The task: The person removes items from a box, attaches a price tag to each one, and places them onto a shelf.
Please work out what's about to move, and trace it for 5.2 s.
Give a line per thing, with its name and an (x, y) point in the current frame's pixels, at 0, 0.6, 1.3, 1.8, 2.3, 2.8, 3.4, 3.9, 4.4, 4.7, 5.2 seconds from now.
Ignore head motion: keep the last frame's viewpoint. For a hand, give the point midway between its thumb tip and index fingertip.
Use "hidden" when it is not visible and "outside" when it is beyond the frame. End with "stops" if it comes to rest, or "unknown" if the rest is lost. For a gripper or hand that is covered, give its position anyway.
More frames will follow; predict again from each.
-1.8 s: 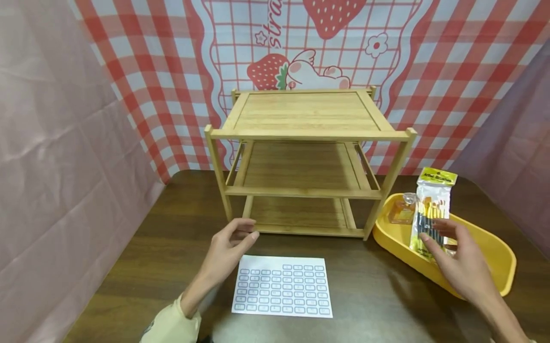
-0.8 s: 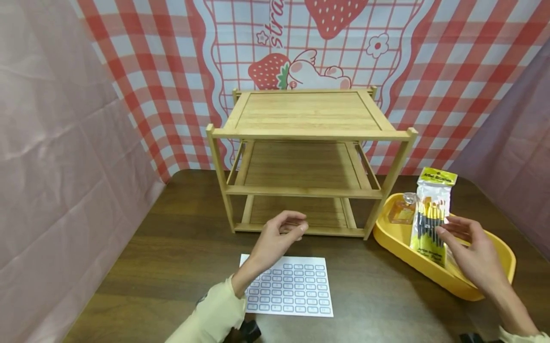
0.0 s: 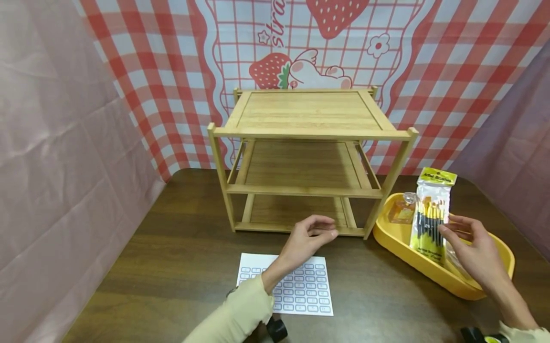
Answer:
left hand: (340, 227) (354, 228) (368, 229) (374, 231) (376, 231) (379, 233) (384, 232) stops

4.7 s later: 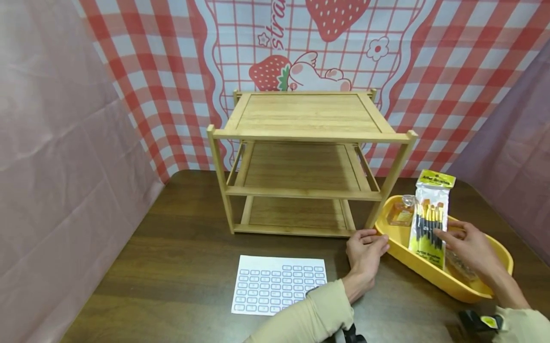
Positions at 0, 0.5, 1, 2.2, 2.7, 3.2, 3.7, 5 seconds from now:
pack of artist paint brushes: (430, 218) (430, 218) (431, 219) (432, 220) (434, 219) (438, 215) (447, 210) (439, 215)
left hand: (387, 233) (387, 233) (388, 232) (387, 232) (387, 232) (387, 232) (388, 233) (371, 238)

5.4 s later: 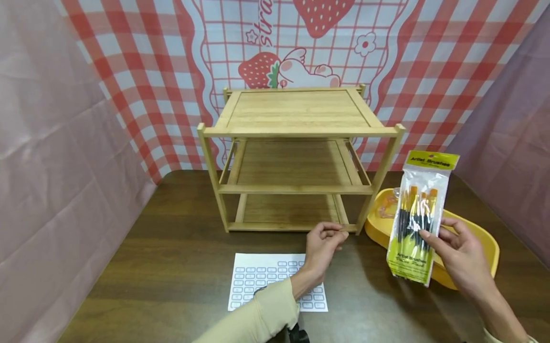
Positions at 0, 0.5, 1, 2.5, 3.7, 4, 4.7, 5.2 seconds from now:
pack of artist paint brushes: (418, 216) (408, 231) (398, 242) (360, 264) (355, 276) stops
left hand: (349, 230) (325, 233) (299, 233) (261, 237) (250, 241) (249, 242) (247, 241) (245, 245)
right hand: (428, 227) (419, 240) (408, 251) (372, 267) (366, 278) (366, 278) (367, 276) (363, 268)

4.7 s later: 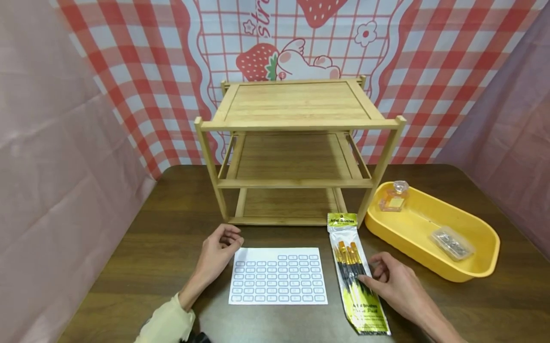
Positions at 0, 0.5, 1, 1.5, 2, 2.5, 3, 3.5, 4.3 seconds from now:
left hand: (247, 236) (246, 239) (245, 243) (245, 246) (246, 249) stops
right hand: (367, 269) (363, 261) (342, 254) (329, 251) (322, 251) (318, 250) stops

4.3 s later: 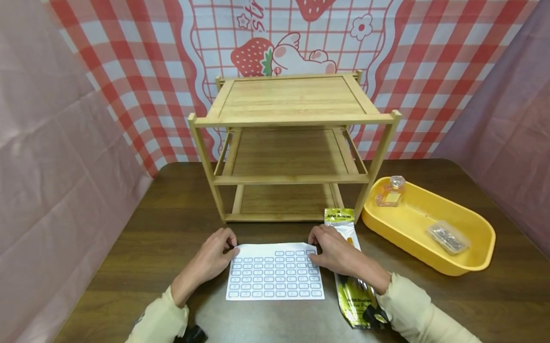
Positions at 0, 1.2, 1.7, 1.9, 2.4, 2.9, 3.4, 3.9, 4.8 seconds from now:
left hand: (243, 247) (242, 242) (241, 240) (241, 237) (242, 233) (254, 236) (266, 237) (272, 239) (281, 240)
right hand: (315, 249) (315, 242) (316, 241) (318, 240) (320, 235) (322, 233) (319, 235) (317, 235) (316, 231)

